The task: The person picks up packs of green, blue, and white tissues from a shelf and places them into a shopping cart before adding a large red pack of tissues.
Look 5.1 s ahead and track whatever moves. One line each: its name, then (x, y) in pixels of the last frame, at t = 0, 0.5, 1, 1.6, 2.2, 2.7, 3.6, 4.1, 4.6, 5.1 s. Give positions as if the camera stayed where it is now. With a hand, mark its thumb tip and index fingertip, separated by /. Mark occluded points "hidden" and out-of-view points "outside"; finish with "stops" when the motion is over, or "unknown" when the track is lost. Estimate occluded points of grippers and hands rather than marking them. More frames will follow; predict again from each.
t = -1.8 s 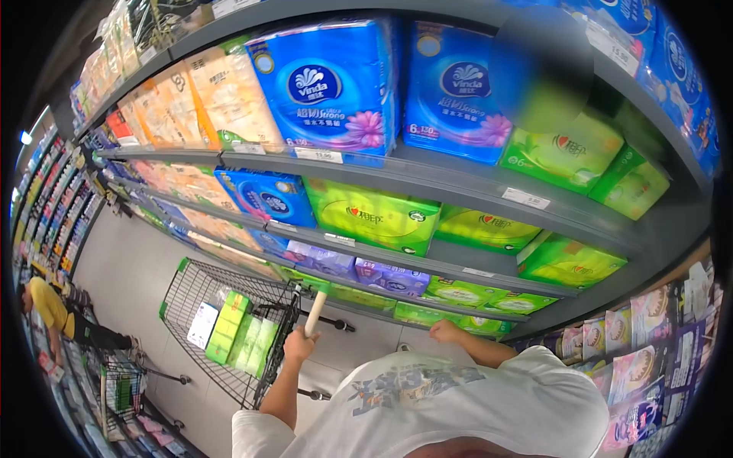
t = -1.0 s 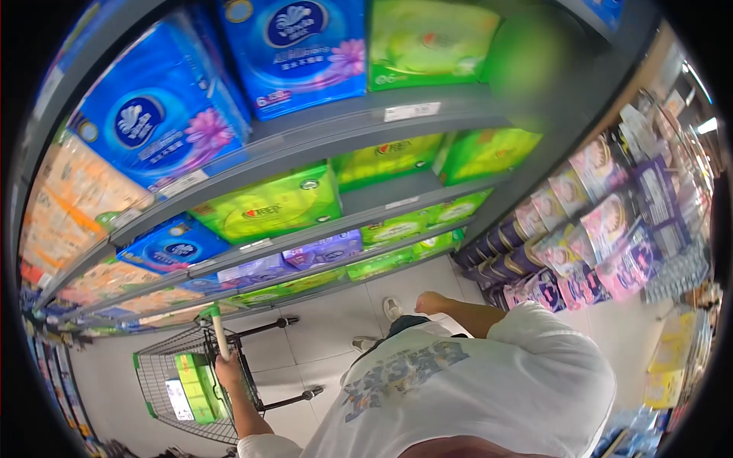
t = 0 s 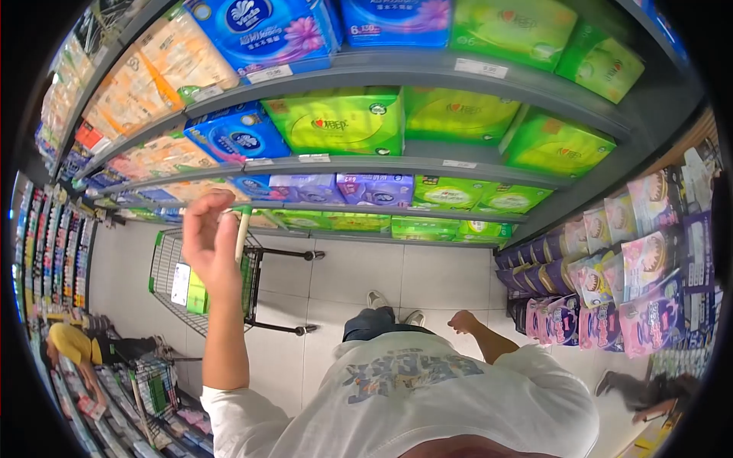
wire shopping cart with green trim: (197, 283) (197, 283) (197, 283) (197, 283) (189, 265) (170, 268) (140, 252) (121, 242) stops
cream tissue pack with green corners: (186, 60) (186, 60) (186, 60) (186, 60) (186, 60) (186, 60) (181, 60) (171, 66) (163, 67) (192, 49)
left hand: (227, 217)/(218, 199) (119, 454)/(177, 398) (56, 301)/(95, 288) (229, 224)/(218, 209) (243, 254)/(237, 252) (209, 253)/(203, 253) (179, 246)/(177, 247) (132, 135)/(132, 120) (129, 89)/(133, 64) (149, 90)/(142, 74)
right hand: (451, 329)/(451, 329) (433, 312)/(432, 308) (387, 283)/(388, 283) (343, 283)/(349, 283) (325, 252)/(330, 251) (197, 118)/(195, 109) (154, 49)/(150, 26) (146, 55)/(137, 37) (138, 69)/(120, 53) (180, 81)/(196, 53)

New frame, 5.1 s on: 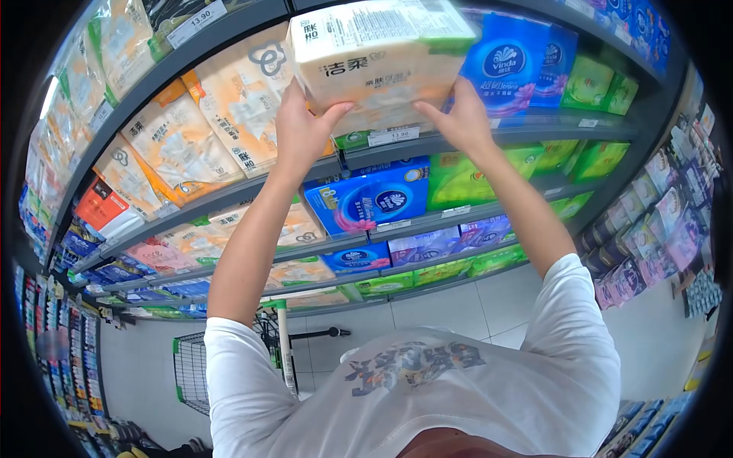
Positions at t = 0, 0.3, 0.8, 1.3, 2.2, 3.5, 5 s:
cream tissue pack with green corners: (380, 71) (385, 65) (353, 168) (320, 235) (209, 366) (261, 369) (280, 370)
left hand: (351, 104)/(320, 76) (345, 118)/(320, 90) (288, 185)/(262, 145) (266, 248)/(248, 219) (213, 365)/(186, 345) (296, 310)/(293, 315) (220, 127)/(203, 116)
right hand: (419, 106)/(441, 78) (429, 110)/(456, 79) (408, 197)/(451, 119) (359, 253)/(382, 182) (334, 300)/(334, 289) (341, 228)/(341, 217) (287, 118)/(303, 79)

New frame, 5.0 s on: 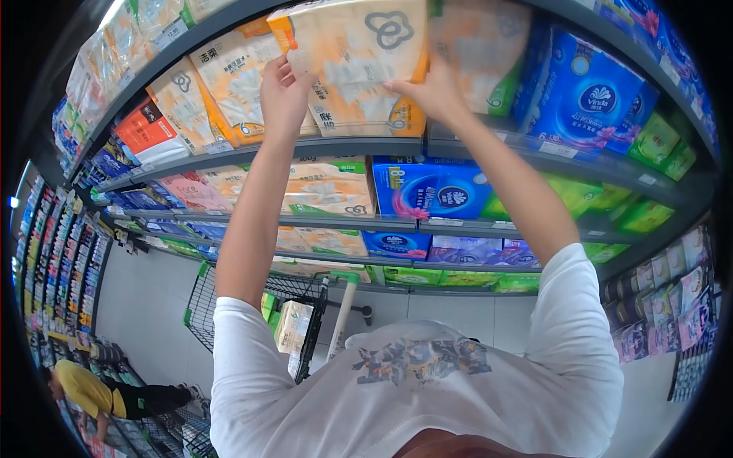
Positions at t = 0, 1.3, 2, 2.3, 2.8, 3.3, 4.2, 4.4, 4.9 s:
cream tissue pack with orange corners: (357, 69) (400, 215) (266, 243) (212, 283) (219, 305) (256, 326) (265, 327) stops
left hand: (313, 73)/(294, 58) (348, 206)/(330, 160) (264, 276)/(240, 223) (215, 290)/(199, 252) (233, 313)/(219, 284) (268, 323)/(252, 303) (222, 94)/(219, 89) (226, 94)/(221, 88) (226, 117)/(214, 109)
right hand: (387, 86)/(409, 52) (429, 243)/(455, 195) (363, 280)/(365, 249) (368, 281)/(370, 266) (370, 290)/(371, 277) (352, 281)/(354, 269) (271, 97)/(303, 69) (277, 99)/(311, 69) (301, 112)/(324, 59)

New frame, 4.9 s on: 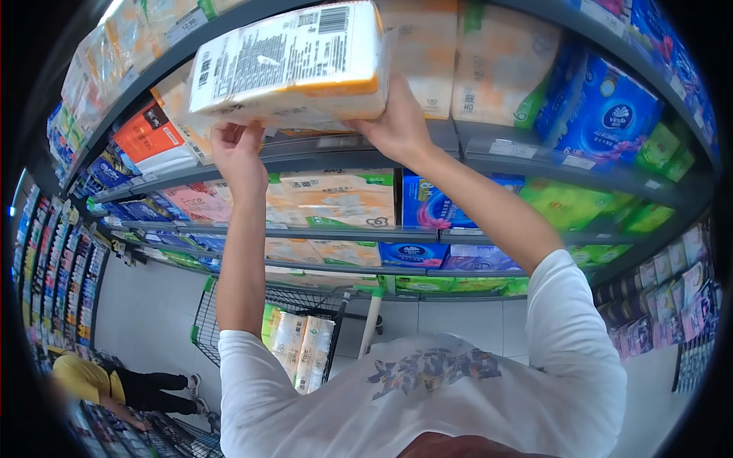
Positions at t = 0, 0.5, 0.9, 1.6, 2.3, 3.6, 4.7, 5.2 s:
wire shopping cart with green trim: (281, 330) (281, 330) (281, 330) (281, 330) (281, 330) (281, 330) (247, 353) (260, 334)
cream tissue pack with orange corners: (287, 345) (287, 345) (287, 345) (287, 345) (287, 345) (287, 345) (273, 354) (278, 347)
cream tissue pack with orange corners: (292, 69) (413, 119) (446, 216) (408, 233) (247, 308) (257, 342) stops
left hand: (256, 123)/(240, 113) (314, 140)/(291, 124) (393, 196)/(372, 165) (362, 216)/(352, 200) (252, 314)/(216, 282) (273, 337)/(247, 329) (302, 372)/(298, 373) (364, 332)/(355, 328)
right hand: (347, 122)/(374, 65) (456, 167)/(495, 104) (486, 223)/(491, 199) (459, 230)/(460, 207) (344, 298)/(337, 272) (307, 326)/(300, 315) (332, 299)/(330, 296) (335, 286)/(334, 282)

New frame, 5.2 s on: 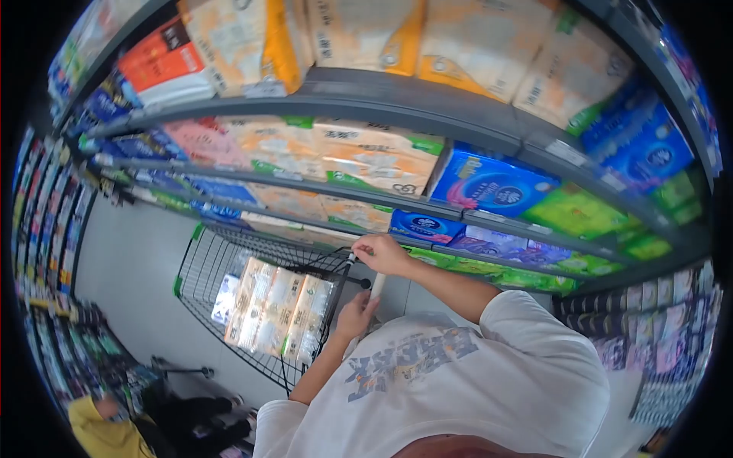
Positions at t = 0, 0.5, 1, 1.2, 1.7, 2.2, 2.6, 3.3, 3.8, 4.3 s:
wire shopping cart with green trim: (269, 300) (282, 289) (260, 283) (240, 280) (188, 262) (163, 249) (142, 236) (141, 226) stops
cream tissue pack with green corners: (309, 319) (307, 314) (286, 300) (267, 296) (227, 281) (207, 273) (206, 269) (203, 264) stops
cream tissue pack with orange corners: (281, 311) (277, 308) (258, 299) (241, 294) (211, 279) (198, 271) (188, 255) (195, 255) stops
cream tissue pack with orange corners: (251, 302) (243, 301) (229, 296) (214, 290) (193, 274) (183, 266) (172, 255) hidden hidden hidden
cream tissue pack with orange corners: (244, 44) (244, 44) (244, 44) (244, 44) (244, 44) (228, 39) (228, 42) (230, 37) (224, 37) (220, 38)
left hand: (377, 304)/(365, 299) (377, 295)/(367, 293) (342, 277)/(336, 270) (319, 273)/(314, 266) (270, 254)/(266, 250) (247, 252)/(242, 248) (222, 224)/(221, 214) (207, 56)/(212, 43) (198, 67)/(198, 54) (193, 78)/(190, 59)
right hand: (357, 252)/(356, 248) (408, 228)/(406, 225) (409, 175)/(404, 169) (383, 144)/(378, 136) (258, 62)/(298, 24) (236, 41)/(280, 15) (238, 41)/(276, 20) (247, 48)/(281, 20) (248, 58)/(283, 21) (246, 69)/(277, 23)

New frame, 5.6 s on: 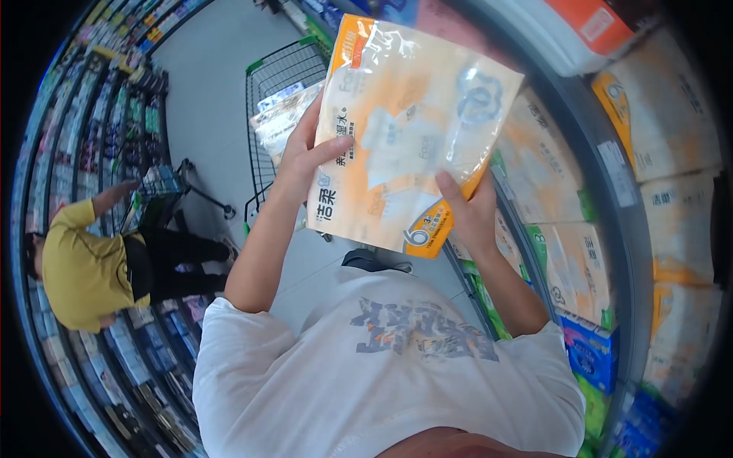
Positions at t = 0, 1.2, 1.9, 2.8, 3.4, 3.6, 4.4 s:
cream tissue pack with orange corners: (407, 137) (200, 50) (260, 64) outside stops
large red and white tissue pack: (584, 25) (584, 25) (584, 25) (584, 25) (584, 25) outside outside
left hand: (348, 143)/(333, 92) (266, 72)/(271, 41) (288, 90)/(276, 74) (348, 23)/(343, 5) outside outside outside
right hand: (437, 174)/(457, 148) (294, 66)/(312, 58) (366, 113)/(369, 116) (447, 62)/(451, 54) (611, 47)/(639, 45) (600, 31)/(647, 40) (588, 13)/(647, 37)

